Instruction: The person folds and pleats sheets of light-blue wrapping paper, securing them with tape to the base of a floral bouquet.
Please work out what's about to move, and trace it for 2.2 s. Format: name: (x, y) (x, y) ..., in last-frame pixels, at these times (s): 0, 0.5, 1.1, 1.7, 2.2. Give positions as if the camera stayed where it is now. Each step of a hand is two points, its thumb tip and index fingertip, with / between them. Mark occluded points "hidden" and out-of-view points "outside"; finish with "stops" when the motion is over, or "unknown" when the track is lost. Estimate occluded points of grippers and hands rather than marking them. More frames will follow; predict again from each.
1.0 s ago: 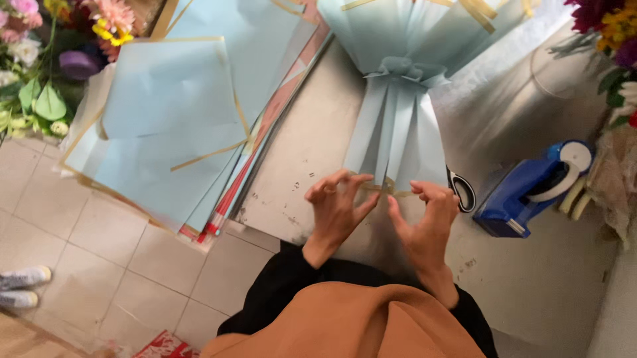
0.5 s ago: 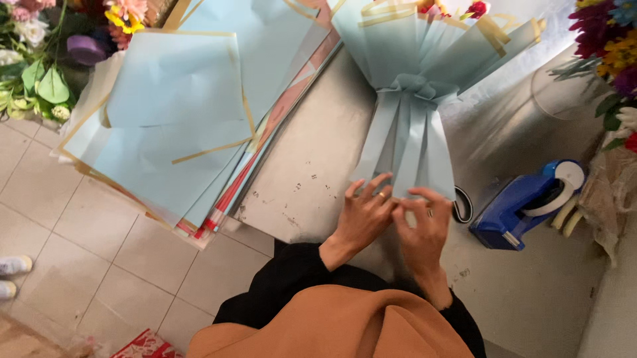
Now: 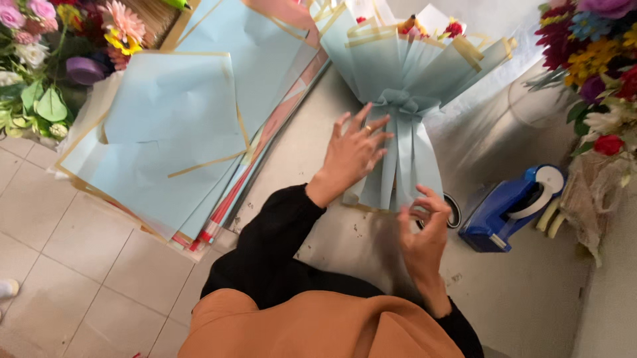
left hand: (384, 151)/(391, 138) (382, 156)/(395, 134) (386, 126)/(390, 116) (256, 140)/(252, 137) (220, 139)/(208, 134)
right hand: (406, 206)/(423, 200) (379, 216)/(384, 222) (406, 132)/(396, 114) (445, 161)/(432, 146) (496, 191)/(484, 176)

